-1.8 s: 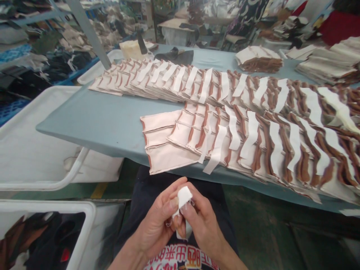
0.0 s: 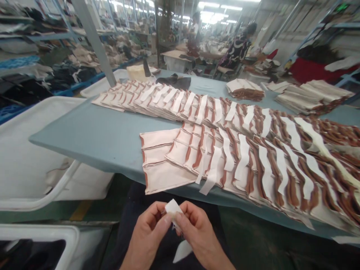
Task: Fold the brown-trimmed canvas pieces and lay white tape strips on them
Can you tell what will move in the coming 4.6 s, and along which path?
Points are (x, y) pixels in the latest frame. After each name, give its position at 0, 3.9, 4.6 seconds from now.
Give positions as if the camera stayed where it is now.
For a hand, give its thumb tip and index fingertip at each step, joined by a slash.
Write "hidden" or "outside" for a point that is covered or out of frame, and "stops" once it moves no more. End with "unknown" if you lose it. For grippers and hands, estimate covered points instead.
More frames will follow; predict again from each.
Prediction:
white tape strip: (177, 221) outside (183, 219)
brown-trimmed canvas piece: (164, 160) (175, 237) (178, 248)
left hand: (171, 212)/(170, 219) (146, 240)/(140, 257) (167, 238)/(167, 256)
right hand: (174, 212)/(177, 225) (213, 230)/(209, 233) (184, 220)/(182, 228)

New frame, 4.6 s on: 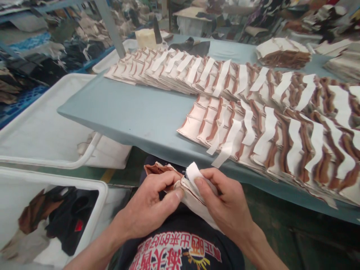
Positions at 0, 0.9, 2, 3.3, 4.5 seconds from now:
white tape strip: (196, 178) (194, 177) (189, 180) (189, 181) (187, 194)
brown-trimmed canvas piece: (190, 199) (190, 199) (184, 196) (184, 198) (174, 195)
left hand: (181, 190)/(180, 203) (181, 186)/(182, 194) (176, 183)/(179, 193) (182, 183)/(182, 195) (173, 183)/(171, 199)
right hand: (196, 179)/(194, 186) (186, 180)/(190, 189) (187, 179)/(187, 183) (187, 179)/(185, 186) (176, 194)/(175, 196)

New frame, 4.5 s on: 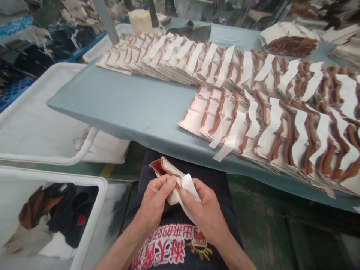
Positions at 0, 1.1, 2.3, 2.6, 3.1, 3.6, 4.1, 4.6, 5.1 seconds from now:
white tape strip: (190, 188) (197, 183) (198, 196) (209, 195) (198, 186) (196, 183) (197, 185) (198, 186) (199, 187)
brown-trimmed canvas piece: (177, 190) (186, 193) (185, 185) (184, 185) (178, 185) (176, 184) (177, 186) (178, 186) (181, 186)
left hand: (176, 178)/(174, 194) (186, 181)/(184, 195) (184, 179)/(185, 193) (173, 170)/(185, 185) (164, 166)/(189, 182) (163, 166)/(188, 181) (162, 167)/(185, 181) (182, 181)/(187, 185) (187, 182)/(188, 187)
right hand: (179, 189)/(178, 190) (194, 184)/(192, 189) (206, 202)/(194, 203) (208, 189)/(211, 204) (188, 177)/(190, 186) (186, 175)/(189, 183) (186, 177)/(190, 184) (188, 179)/(190, 185) (188, 179)/(191, 186)

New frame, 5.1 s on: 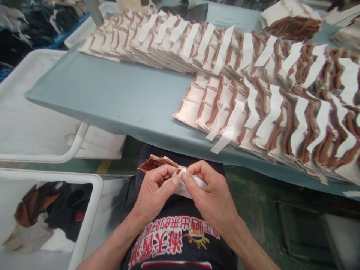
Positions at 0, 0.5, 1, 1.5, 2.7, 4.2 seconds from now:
white tape strip: (196, 181) (196, 181) (196, 181) (194, 181) (183, 183) (175, 191)
brown-trimmed canvas piece: (176, 181) (176, 182) (176, 180) (175, 180) (175, 177) (169, 200)
left hand: (182, 177)/(184, 181) (179, 182)/(183, 183) (184, 181)/(183, 182) (181, 181)/(183, 184) (175, 182)/(179, 187) (163, 169)/(167, 175)
right hand: (184, 174)/(187, 181) (184, 175)/(188, 183) (186, 175)/(188, 181) (185, 175)/(187, 181) (182, 178)/(185, 187) (166, 188)/(179, 182)

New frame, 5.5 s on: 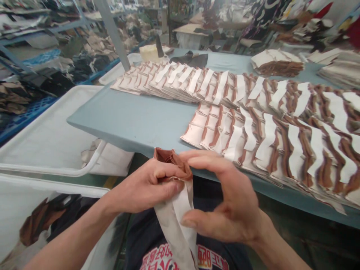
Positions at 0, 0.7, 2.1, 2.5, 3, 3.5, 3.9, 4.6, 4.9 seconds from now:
white tape strip: (183, 211) (185, 209) (183, 216) (182, 218) (182, 218) (186, 225) (166, 227) (156, 224) (152, 222)
brown-trimmed canvas piece: (175, 214) (178, 209) (176, 216) (173, 215) (174, 214) (180, 212) (173, 208) (184, 209) (177, 211)
left hand: (181, 185)/(190, 192) (175, 180)/(178, 184) (167, 194)/(181, 184) (173, 183)/(165, 193) (180, 183)/(168, 189) (181, 188)/(162, 197) (163, 194)/(138, 199) (183, 187)/(184, 187) (184, 182)/(182, 190)
right hand: (178, 214)/(184, 169) (184, 183)/(191, 190) (181, 188)/(187, 193) (188, 187)/(183, 197) (186, 186)/(183, 196) (190, 193)/(189, 195) (195, 186)/(193, 186) (190, 183)/(202, 190) (191, 184)/(198, 186)

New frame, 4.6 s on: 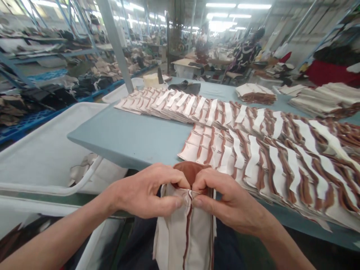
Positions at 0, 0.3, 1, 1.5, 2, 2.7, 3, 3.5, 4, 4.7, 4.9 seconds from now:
white tape strip: (158, 238) (154, 236) (164, 237) (162, 238) (161, 236) (158, 243) (155, 243) (158, 245) (158, 252) (147, 235) (146, 227)
brown-trimmed canvas piece: (184, 221) (178, 225) (183, 229) (182, 230) (180, 231) (172, 231) (169, 230) (170, 228) (174, 231) (172, 231) (170, 228)
left hand: (183, 201)/(184, 201) (184, 196)/(182, 205) (190, 201)/(187, 205) (185, 198)/(186, 204) (184, 196)/(178, 205) (179, 194)/(173, 205) (180, 192)/(175, 203) (178, 197)/(175, 207) (175, 198)/(173, 208) (180, 191)/(173, 206) (183, 176)/(173, 206)
right hand: (189, 197)/(199, 204) (190, 199)/(196, 201) (196, 195)/(197, 201) (194, 192)/(195, 200) (188, 191)/(188, 196) (177, 200)/(181, 199) (178, 204)/(181, 199) (177, 204)/(181, 200) (177, 206)/(174, 179) (177, 198)/(192, 202) (176, 197)/(191, 202)

